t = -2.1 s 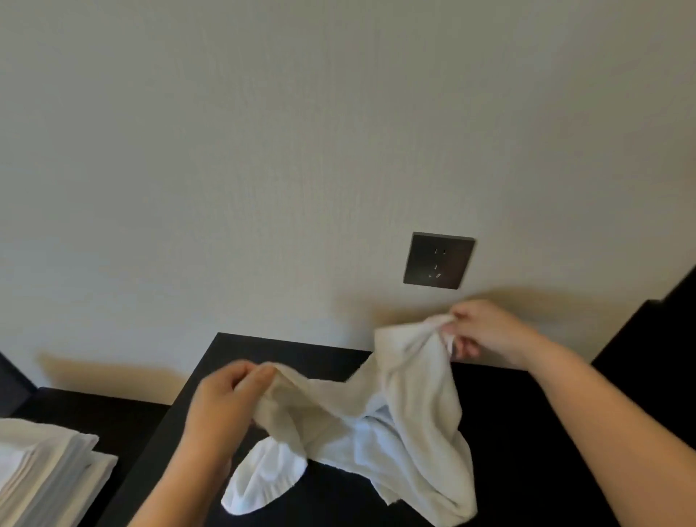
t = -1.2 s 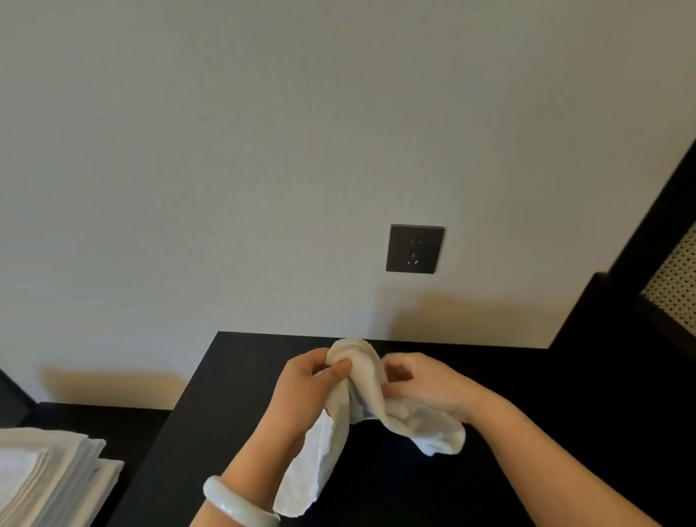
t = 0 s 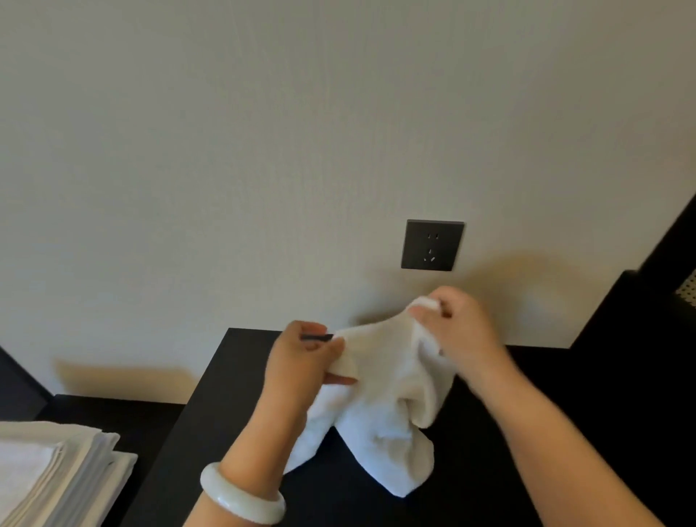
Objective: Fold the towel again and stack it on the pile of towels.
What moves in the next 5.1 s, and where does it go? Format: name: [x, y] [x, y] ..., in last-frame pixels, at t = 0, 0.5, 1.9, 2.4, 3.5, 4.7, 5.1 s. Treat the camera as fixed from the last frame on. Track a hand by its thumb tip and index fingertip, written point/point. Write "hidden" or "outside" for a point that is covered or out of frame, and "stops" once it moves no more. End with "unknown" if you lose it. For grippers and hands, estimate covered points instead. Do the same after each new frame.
white hand towel: [381, 391] [347, 404] [432, 400] [407, 363] [410, 359] [380, 452] [375, 470]
left hand: [337, 343]/[325, 334] [370, 423]/[371, 416] [303, 291]/[298, 294] [267, 258]/[276, 250] [223, 238]/[239, 240] outside outside
right hand: [411, 309]/[421, 321] [378, 464]/[373, 434] [589, 331]/[585, 329] [582, 286]/[581, 255] [615, 280]/[612, 271] outside outside

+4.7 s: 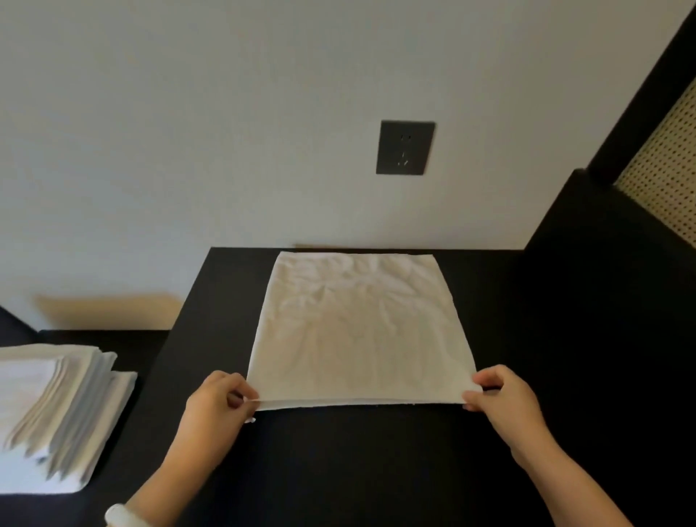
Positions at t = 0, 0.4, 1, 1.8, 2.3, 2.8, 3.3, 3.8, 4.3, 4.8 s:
white hand towel: [361, 328] [357, 338] [358, 333] [353, 339] [353, 345] [354, 346] [350, 346] [351, 347] [351, 348] [356, 351]
left hand: [254, 406]/[256, 405] [290, 407]/[299, 389] [301, 405]/[302, 410] [282, 419]/[283, 422] [260, 330]/[252, 334] [252, 330]/[248, 337] [253, 336]/[243, 341] [250, 337]/[247, 340] [244, 338]/[241, 346] [260, 343]/[247, 316]
right hand: [466, 394]/[473, 378] [417, 394]/[415, 383] [389, 409]/[391, 413] [414, 402]/[412, 397] [443, 338]/[448, 339] [447, 334]/[450, 325] [448, 342]/[446, 334] [442, 333]/[444, 322] [451, 334]/[462, 326] [449, 345]/[463, 330]

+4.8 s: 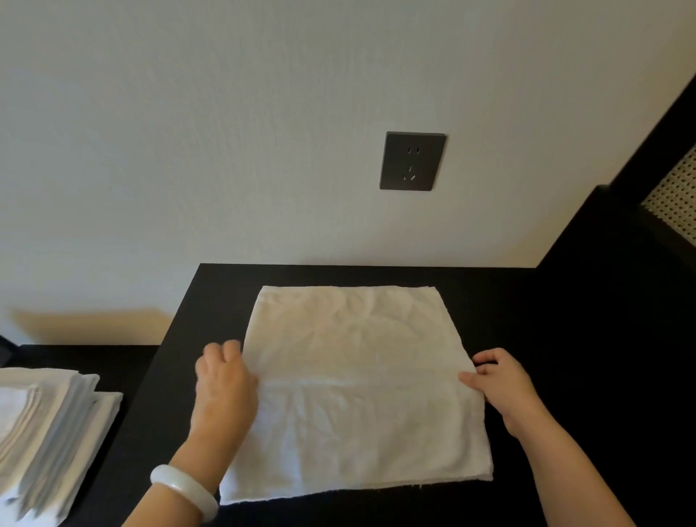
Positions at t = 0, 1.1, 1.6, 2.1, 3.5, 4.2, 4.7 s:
white hand towel: [357, 386] [356, 390] [359, 375] [364, 370] [349, 368] [349, 369] [349, 357]
left hand: [250, 376]/[236, 346] [264, 347]/[248, 322] [292, 317]/[280, 295] [292, 311]/[279, 289] [254, 314]/[241, 320] [262, 298]/[257, 288] [264, 287]/[264, 281]
right hand: [459, 378]/[474, 361] [411, 317]/[425, 290] [409, 301]/[422, 274] [419, 296]/[429, 273] [427, 289]/[424, 295] [417, 299]/[420, 288] [424, 288]/[417, 274]

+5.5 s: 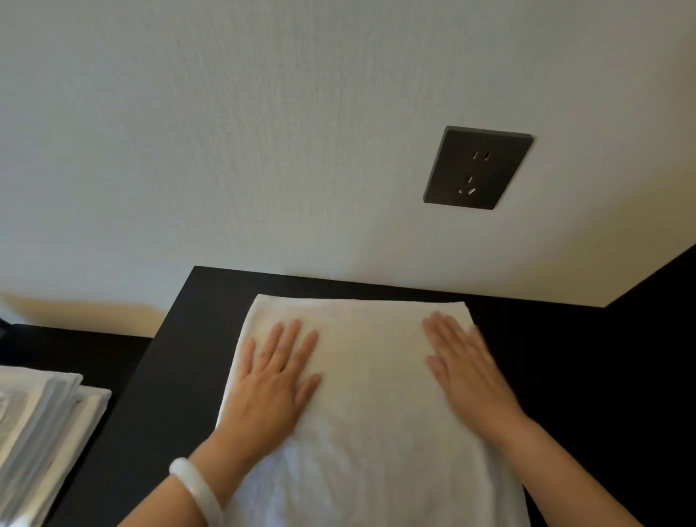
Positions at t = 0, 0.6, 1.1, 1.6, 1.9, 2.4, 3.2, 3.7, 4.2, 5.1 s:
white hand towel: [368, 413] [360, 421] [363, 425] [357, 432] [360, 436] [359, 449] [358, 482] [354, 455] [352, 443] [374, 445]
left hand: [313, 372]/[309, 334] [276, 324]/[264, 295] [277, 365]/[267, 328] [248, 447]/[237, 394] [348, 523]/[345, 455] outside/[277, 515] [244, 407]/[244, 440] [234, 386]/[238, 385] [228, 369]/[236, 376] [366, 402]/[373, 373]
right hand: [434, 351]/[433, 317] [436, 325]/[452, 295] [454, 347]/[473, 320] [454, 445]/[475, 389] outside/[396, 431] outside/[453, 517] [489, 427]/[478, 441] [463, 387]/[460, 383] [461, 364]/[457, 371] [427, 378]/[437, 331]

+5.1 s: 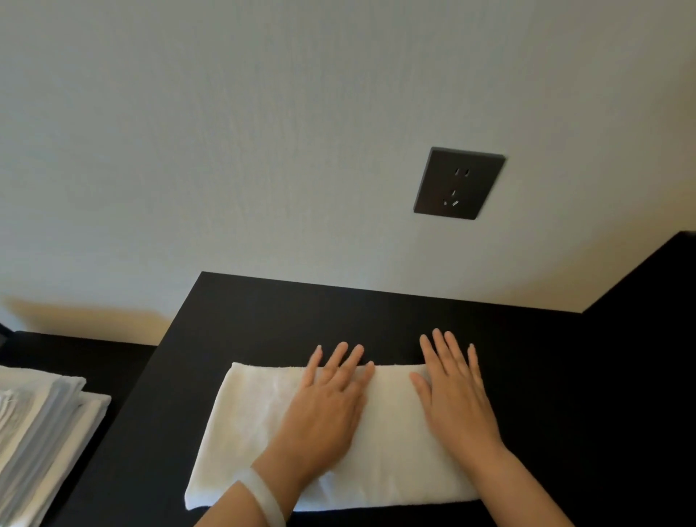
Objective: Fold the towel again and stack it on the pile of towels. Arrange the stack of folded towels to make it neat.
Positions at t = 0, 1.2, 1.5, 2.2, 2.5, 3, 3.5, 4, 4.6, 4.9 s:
white hand towel: [370, 435] [353, 431] [354, 431] [361, 438] [355, 444] [348, 436] [344, 434] [345, 431] [344, 434] [291, 470]
left hand: [362, 395]/[369, 369] [387, 416]/[391, 380] [338, 411]/[330, 379] [221, 452]/[216, 466] [203, 476]/[196, 494] [279, 428]/[285, 375] [319, 427]/[321, 371] [238, 415]/[208, 369] [216, 417]/[224, 421] [154, 467]/[164, 459]
right hand: [418, 370]/[428, 330] [429, 392]/[441, 363] [420, 408]/[426, 356] [228, 429]/[229, 379] [214, 433]/[225, 380] [307, 419]/[318, 372] [350, 415]/[356, 367] [468, 416]/[496, 390] [449, 400]/[450, 392] [399, 405]/[396, 394]

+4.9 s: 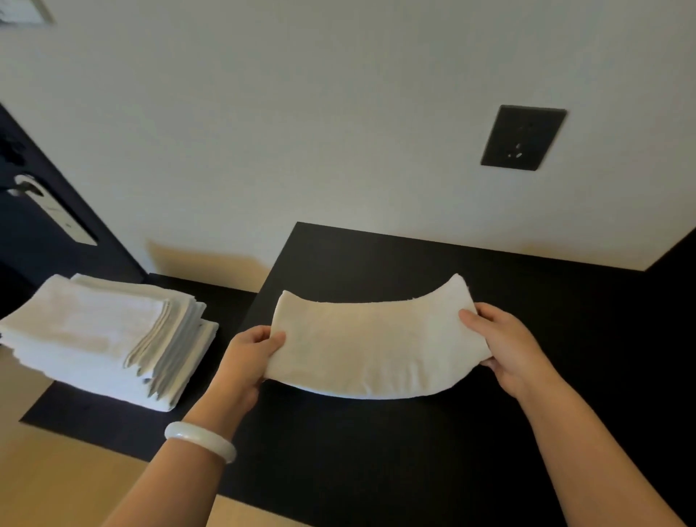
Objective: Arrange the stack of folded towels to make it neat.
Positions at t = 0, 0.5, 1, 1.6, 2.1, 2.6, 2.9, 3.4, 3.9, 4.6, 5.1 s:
white hand towel: [375, 348] [116, 410] [26, 362] [86, 317] [87, 319] [75, 320] [86, 320] [90, 327] [42, 335] [37, 343] [49, 337]
left hand: [283, 333]/[288, 331] outside/[15, 418] outside [24, 296]/[21, 309] [26, 291]/[24, 299] [28, 316]/[41, 288] [30, 322]/[70, 298] [49, 325]/[68, 303] [25, 339]/[22, 329] [7, 340]/[8, 338] [7, 322]/[14, 316]
right hand: [460, 311]/[457, 305] [207, 335]/[206, 329] [117, 323]/[116, 323] [148, 322]/[156, 327] [151, 328]/[168, 327] [55, 320]/[98, 314] [71, 318]/[114, 319] [68, 319]/[89, 294] [15, 335]/[14, 322] [18, 334]/[24, 313] [26, 341]/[31, 313]

